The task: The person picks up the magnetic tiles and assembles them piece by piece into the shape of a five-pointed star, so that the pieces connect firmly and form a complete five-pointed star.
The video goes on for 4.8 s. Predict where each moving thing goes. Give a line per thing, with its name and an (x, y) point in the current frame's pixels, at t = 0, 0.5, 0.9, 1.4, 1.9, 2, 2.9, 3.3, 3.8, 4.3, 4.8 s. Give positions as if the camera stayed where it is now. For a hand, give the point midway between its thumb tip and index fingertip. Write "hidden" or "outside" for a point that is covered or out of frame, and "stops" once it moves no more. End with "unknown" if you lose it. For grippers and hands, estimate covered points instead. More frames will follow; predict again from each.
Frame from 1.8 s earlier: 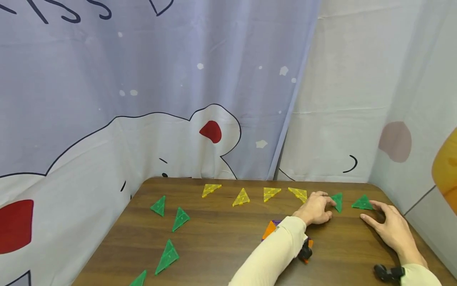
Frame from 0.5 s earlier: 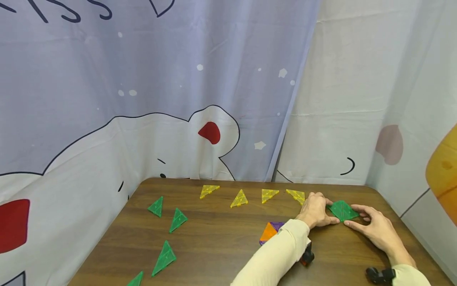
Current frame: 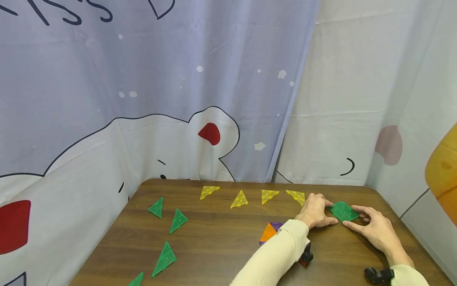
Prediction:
yellow triangle tile: (268, 195) (268, 195) (268, 195) (268, 195) (270, 195) (271, 195) (271, 197) (272, 197) (274, 199) (277, 203) (281, 204)
left hand: (332, 212) (325, 200) (291, 188) (270, 194) (269, 199) (268, 200) (264, 201) (266, 202) (270, 204) (274, 206) (275, 206)
right hand: (343, 213) (345, 207) (331, 198) (305, 196) (295, 199) (296, 200) (293, 205) stops

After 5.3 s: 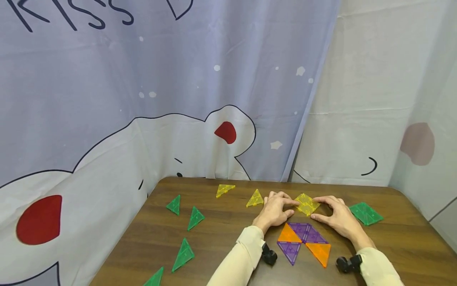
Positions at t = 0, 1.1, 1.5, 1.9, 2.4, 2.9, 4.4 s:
yellow triangle tile: (224, 189) (224, 189) (224, 189) (224, 189) (224, 189) (224, 189) (235, 198)
left hand: (293, 206) (293, 205) (281, 194) (258, 188) (235, 188) (229, 188) (234, 200)
right hand: (308, 205) (309, 204) (315, 193) (303, 186) (272, 185) (252, 191) (254, 201)

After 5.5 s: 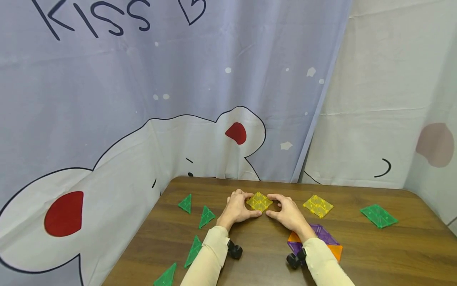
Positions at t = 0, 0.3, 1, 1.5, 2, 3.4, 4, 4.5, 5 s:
left hand: (255, 203) (255, 203) (255, 202) (252, 194) (247, 187) (204, 192) (189, 202) (188, 205) (191, 211)
right hand: (265, 203) (264, 203) (265, 201) (264, 196) (261, 191) (225, 204) (212, 209) (207, 220) (208, 220)

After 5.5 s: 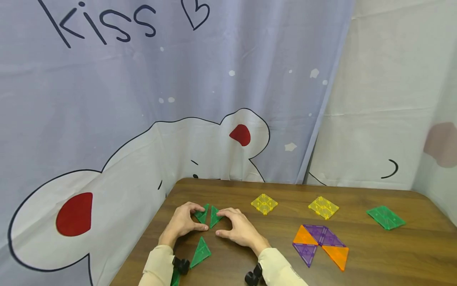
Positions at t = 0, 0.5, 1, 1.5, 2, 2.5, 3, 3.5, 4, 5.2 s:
left hand: (205, 218) (208, 218) (208, 217) (208, 217) (208, 217) (208, 217) (208, 217) (206, 211) (195, 212) (175, 253)

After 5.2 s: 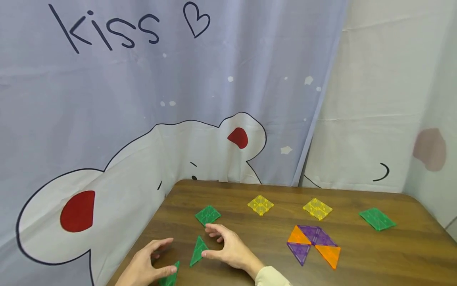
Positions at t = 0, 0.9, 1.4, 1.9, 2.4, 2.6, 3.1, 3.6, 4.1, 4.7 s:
green triangle tile: (170, 276) (171, 271) (183, 260) (189, 256) stops
left hand: (173, 251) (178, 262) (190, 257) (196, 254) (196, 254) (196, 254) (205, 233) (232, 218) (251, 220) (261, 227)
right hand: (203, 237) (197, 248) (196, 250) (196, 252) (196, 252) (196, 250) (214, 223) (250, 205) (292, 205) (323, 222)

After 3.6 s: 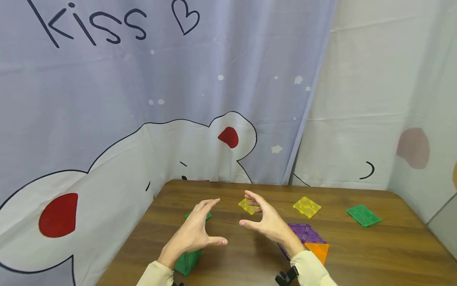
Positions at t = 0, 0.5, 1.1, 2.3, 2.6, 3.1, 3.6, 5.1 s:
orange triangle tile: (288, 235) (288, 235) (288, 235) (286, 236) (280, 236) (278, 235) (277, 239) (275, 238)
orange triangle tile: (320, 251) (320, 251) (320, 251) (316, 250) (310, 247) (308, 246) (306, 248) (304, 252)
joined purple triangle tiles: (306, 234) (306, 234) (306, 234) (303, 234) (297, 232) (294, 231) (292, 233) (290, 236)
left hand: (222, 218) (241, 219) (252, 226) (277, 238) (277, 239) (275, 238) (275, 242) (273, 238)
right hand: (240, 205) (282, 204) (312, 220) (304, 240) (302, 240) (303, 241) (301, 243) (305, 241)

